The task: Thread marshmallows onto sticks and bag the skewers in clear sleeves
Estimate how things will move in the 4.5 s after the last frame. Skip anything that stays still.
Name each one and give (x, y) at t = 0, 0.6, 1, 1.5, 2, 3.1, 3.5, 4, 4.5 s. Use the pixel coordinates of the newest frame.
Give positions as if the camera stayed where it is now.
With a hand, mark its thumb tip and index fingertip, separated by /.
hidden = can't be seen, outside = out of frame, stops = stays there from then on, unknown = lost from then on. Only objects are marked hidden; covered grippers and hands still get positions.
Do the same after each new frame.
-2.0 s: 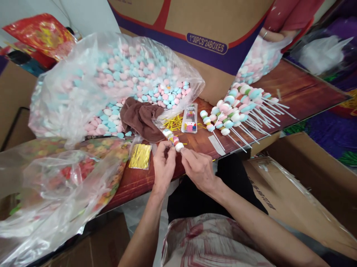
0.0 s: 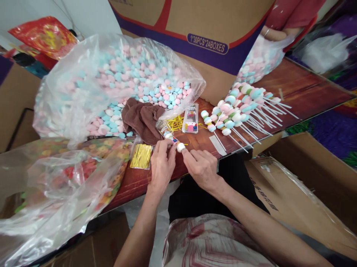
marshmallow skewer in clear sleeve: (175, 141) (172, 141) (177, 138) (170, 144) (169, 144) (169, 142) (169, 140) (170, 133) (168, 139)
left hand: (175, 146)/(174, 144) (170, 147)/(171, 147) (181, 151)/(181, 155) (166, 126)/(172, 133) (173, 129)/(175, 138) (179, 133)/(182, 139) (179, 133)/(178, 136) (166, 126)/(173, 130) (171, 130)/(172, 133)
right hand: (186, 152)/(184, 152) (185, 155)/(184, 160) (190, 151)/(187, 157) (186, 155)/(183, 147) (186, 157)/(177, 149) (183, 155)/(173, 147) (181, 157)/(178, 158) (184, 152)/(179, 146) (182, 156)/(174, 146)

